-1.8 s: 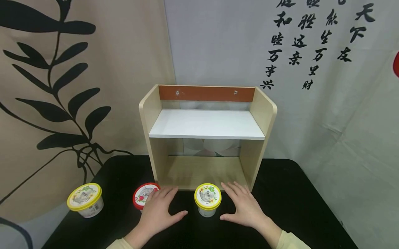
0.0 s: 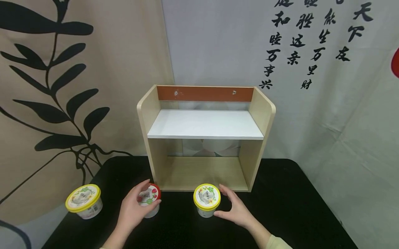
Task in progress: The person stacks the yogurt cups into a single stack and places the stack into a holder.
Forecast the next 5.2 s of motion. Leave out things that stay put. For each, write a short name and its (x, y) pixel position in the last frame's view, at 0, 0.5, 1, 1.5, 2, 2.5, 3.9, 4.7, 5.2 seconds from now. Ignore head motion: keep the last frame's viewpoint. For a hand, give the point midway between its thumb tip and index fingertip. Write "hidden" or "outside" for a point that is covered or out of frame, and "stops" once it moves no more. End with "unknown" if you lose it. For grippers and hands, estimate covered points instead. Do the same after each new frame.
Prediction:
yellow-lidded yogurt cup: (207, 200) (207, 200) (207, 200) (207, 200) (207, 200) (206, 200) (203, 203) (203, 208) (203, 210)
red-lidded yogurt cup: (148, 199) (148, 199) (148, 199) (148, 199) (147, 200) (148, 199) (181, 187) (197, 188) (202, 189)
left hand: (152, 190) (141, 190) (138, 193) (141, 194) (140, 196) (142, 195) (174, 184) (190, 185) (196, 185)
right hand: (213, 198) (212, 198) (211, 198) (210, 198) (207, 198) (207, 198) (202, 201) stops

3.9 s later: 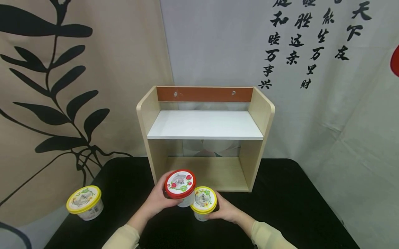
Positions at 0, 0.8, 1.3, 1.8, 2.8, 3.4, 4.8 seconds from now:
red-lidded yogurt cup: (181, 187) (196, 188) (202, 190) stops
left hand: (175, 185) (190, 186) (196, 185) (195, 184) (158, 189) (125, 183) (69, 195)

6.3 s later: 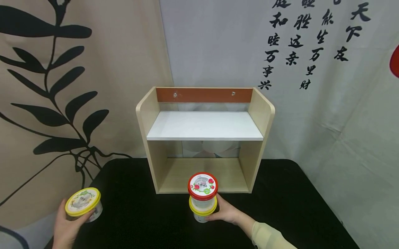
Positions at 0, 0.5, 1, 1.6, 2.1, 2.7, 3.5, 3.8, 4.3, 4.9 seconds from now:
yellow-lidded yogurt cup: (84, 204) (89, 202) (102, 196) (127, 189) (147, 184) (163, 177) (183, 166) (192, 166) (202, 171) (203, 172)
left hand: (76, 203) (81, 200) (94, 192) (119, 185) (140, 180) (157, 173) (176, 162) (185, 162) (195, 166) (195, 167)

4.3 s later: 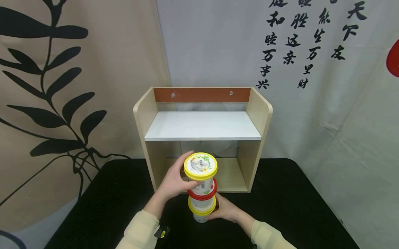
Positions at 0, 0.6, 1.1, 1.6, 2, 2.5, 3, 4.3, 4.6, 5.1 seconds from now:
yellow-lidded yogurt cup: (201, 212) (201, 213) (202, 212) (202, 213) (202, 213) (202, 214) (203, 213) (209, 193) (210, 187) (212, 173)
red-lidded yogurt cup: (202, 198) (202, 198) (202, 198) (202, 198) (201, 199) (201, 200) (203, 198) (210, 174) (212, 166) (215, 150)
yellow-lidded yogurt cup: (201, 172) (201, 172) (200, 173) (200, 173) (200, 174) (199, 175) (202, 173) (211, 145) (214, 137) (217, 118)
left hand: (193, 166) (194, 167) (192, 167) (182, 170) (168, 171) (155, 169) (142, 165) (142, 156) stops

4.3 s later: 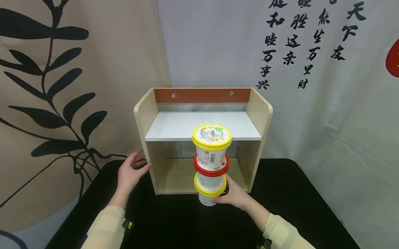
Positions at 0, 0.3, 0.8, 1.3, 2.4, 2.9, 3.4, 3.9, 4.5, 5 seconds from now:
yellow-lidded yogurt cup: (209, 193) (211, 187) (213, 174) (215, 161) (213, 132) (212, 128) (209, 125) (209, 121) (208, 118) (207, 116)
red-lidded yogurt cup: (211, 174) (213, 166) (215, 150) (217, 134) (214, 103) (212, 99) (209, 99) (209, 97) (208, 94) (207, 92)
yellow-lidded yogurt cup: (211, 145) (214, 137) (218, 118) (219, 101) (215, 68) (213, 66) (208, 67) (209, 66) (208, 65) (207, 64)
right hand: (209, 186) (210, 180) (211, 168) (213, 155) (210, 129) (209, 124) (207, 122) (206, 120) (205, 117) (204, 114)

